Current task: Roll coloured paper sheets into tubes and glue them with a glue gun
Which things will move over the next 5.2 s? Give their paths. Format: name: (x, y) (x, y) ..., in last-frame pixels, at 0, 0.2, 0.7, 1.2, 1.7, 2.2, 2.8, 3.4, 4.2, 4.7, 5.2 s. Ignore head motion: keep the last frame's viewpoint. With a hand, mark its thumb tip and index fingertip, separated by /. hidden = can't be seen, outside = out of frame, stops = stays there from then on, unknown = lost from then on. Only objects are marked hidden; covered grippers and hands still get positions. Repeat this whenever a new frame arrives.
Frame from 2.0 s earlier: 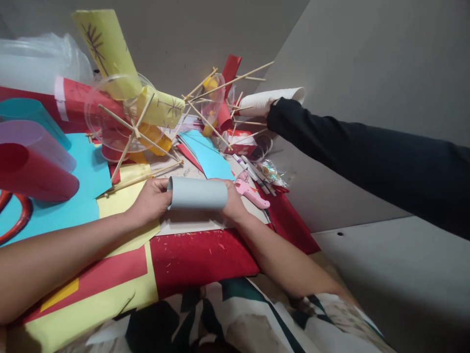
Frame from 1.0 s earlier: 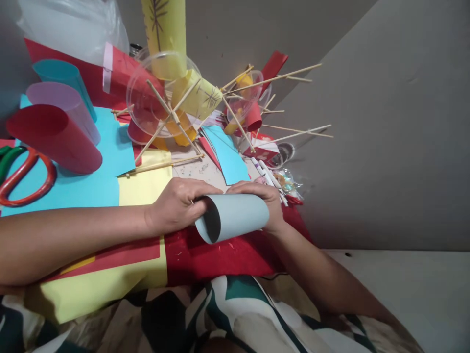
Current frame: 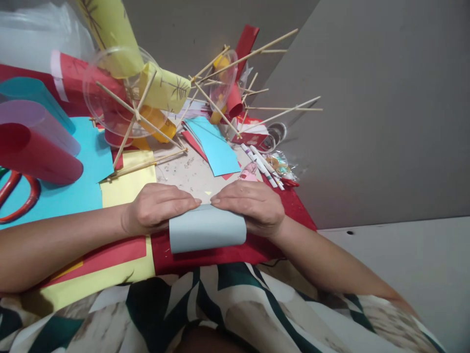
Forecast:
grey-blue paper tube: (207, 228) (207, 228) (211, 229) (209, 219) (210, 221) (219, 184) (209, 180) (207, 182) (203, 181) stops
left hand: (187, 217)/(204, 206) (186, 216)/(206, 209) (188, 221)/(206, 214) (187, 209)/(195, 207) (192, 214)/(197, 215) (198, 181)/(197, 183) (196, 176)/(191, 188) (190, 177)/(193, 183) (190, 176)/(192, 184) (189, 175)/(192, 182) (192, 177)/(191, 188)
right hand: (223, 215)/(210, 207) (223, 215)/(210, 206) (225, 212)/(213, 220) (233, 198)/(227, 189) (218, 203)/(238, 222) (234, 177)/(246, 199) (220, 183)/(231, 204) (219, 180)/(235, 203) (216, 180)/(233, 198) (223, 167)/(231, 190) (214, 181)/(232, 200)

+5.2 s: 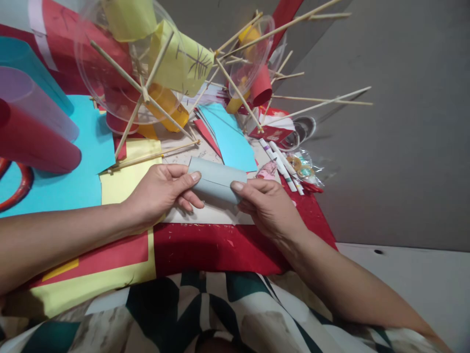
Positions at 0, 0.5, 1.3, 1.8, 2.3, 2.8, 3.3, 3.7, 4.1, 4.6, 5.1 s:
grey-blue paper tube: (217, 180) (218, 182) (222, 179) (220, 183) (219, 181) (220, 184) (216, 181) (219, 169) (214, 139) (224, 63) (213, 147)
left hand: (205, 176)/(203, 189) (202, 181)/(204, 191) (207, 183)/(197, 179) (206, 181)/(206, 183) (203, 180)/(203, 182) (203, 181)/(202, 184) (201, 178)/(201, 181) (197, 176)/(201, 167) (189, 171)/(178, 132) (193, 180)/(191, 155) (192, 179)/(192, 164)
right hand: (232, 183)/(249, 206) (233, 186)/(244, 205) (245, 172)/(250, 184) (239, 182)/(235, 178) (257, 178)/(248, 199) (237, 183)/(238, 194) (234, 181)/(238, 196) (238, 166)/(249, 189) (238, 141)/(238, 162) (231, 89)/(235, 123) (234, 153)/(235, 174)

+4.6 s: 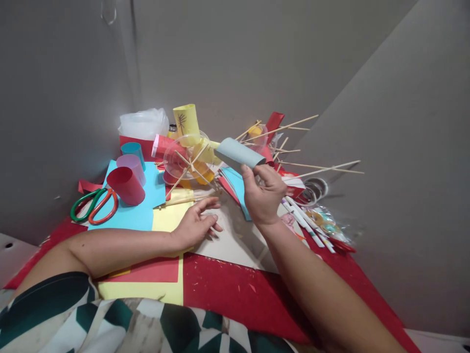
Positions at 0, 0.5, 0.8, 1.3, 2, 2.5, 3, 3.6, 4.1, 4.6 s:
grey-blue paper tube: (239, 157) (235, 195) (243, 202) (238, 204) (231, 207) (231, 208) (232, 210) (231, 209) (231, 210) hidden
left hand: (221, 217)/(220, 200) (221, 216)/(221, 206) (216, 207)/(212, 205) (221, 201)/(221, 195) (221, 205)/(222, 206) (222, 204)/(221, 209) (223, 205)/(223, 210) (225, 207)/(227, 208) (223, 208)/(228, 209) (216, 211)/(220, 212)
right hand: (243, 167)/(248, 183) (247, 200)/(250, 214) (260, 200)/(262, 219) (252, 205)/(258, 222) (240, 210)/(237, 212) stops

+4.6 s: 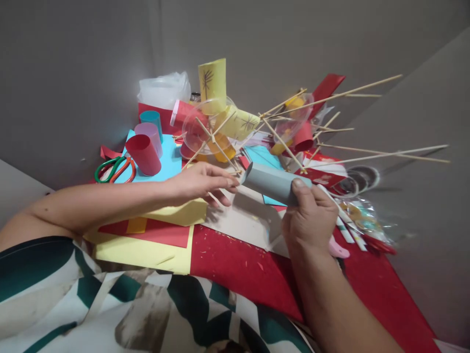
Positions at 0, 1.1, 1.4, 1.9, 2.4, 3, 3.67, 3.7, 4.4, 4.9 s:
grey-blue paper tube: hidden (247, 188) (255, 187) (255, 186) (257, 187) (256, 184) (252, 183) (251, 183) (243, 185) (241, 185)
left hand: (232, 184)/(237, 186) (233, 188)/(231, 190) (202, 147)/(199, 152) (185, 117)/(180, 91) (239, 116)/(233, 108) (252, 184)/(246, 183) (247, 185)/(244, 183) (247, 185)/(244, 183) (238, 184)/(240, 183) (234, 184)/(236, 183)

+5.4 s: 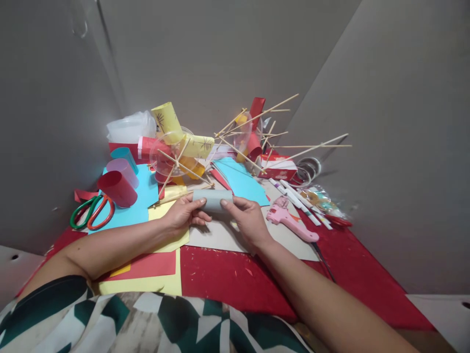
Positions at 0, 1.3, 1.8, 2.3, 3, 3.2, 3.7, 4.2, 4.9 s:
grey-blue paper tube: (212, 201) (215, 199) (218, 198) (217, 199) (218, 200) (216, 200) (225, 199) (231, 191) (230, 190)
left hand: (207, 200)/(208, 199) (207, 198)/(210, 198) (205, 197)/(208, 194) (204, 196)/(205, 196) (209, 198)/(212, 197) (209, 199)/(211, 200) (207, 198)/(212, 200) (179, 168)/(178, 172) (170, 149)/(166, 152)
right hand: (221, 201)/(219, 207) (224, 199)/(226, 206) (227, 198)/(232, 207) (233, 193)/(230, 210) (225, 201)/(225, 207) (224, 202)/(223, 206) (232, 196)/(233, 203) (240, 189)/(242, 202) (240, 190)/(239, 201)

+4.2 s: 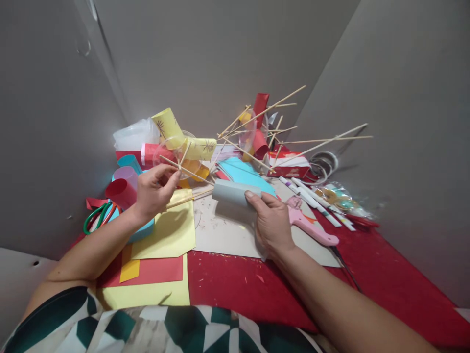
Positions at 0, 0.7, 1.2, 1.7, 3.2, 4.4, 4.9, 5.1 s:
grey-blue paper tube: (236, 194) (236, 193) (233, 195) (234, 194) (230, 201) (216, 208) (212, 213) (213, 214)
left hand: (181, 174)/(181, 178) (171, 157)/(167, 159) (173, 191)/(168, 193) (175, 183)/(173, 191) (174, 191)/(173, 192) (214, 208)/(213, 211) (211, 212)/(209, 214) (210, 215)/(210, 217)
right hand: (245, 193)/(250, 206) (245, 194)/(246, 205) (243, 195)/(242, 205) (244, 194)/(248, 208) (239, 198)/(241, 209) (228, 205)/(230, 216) (215, 191)/(204, 182) (208, 192)/(198, 186)

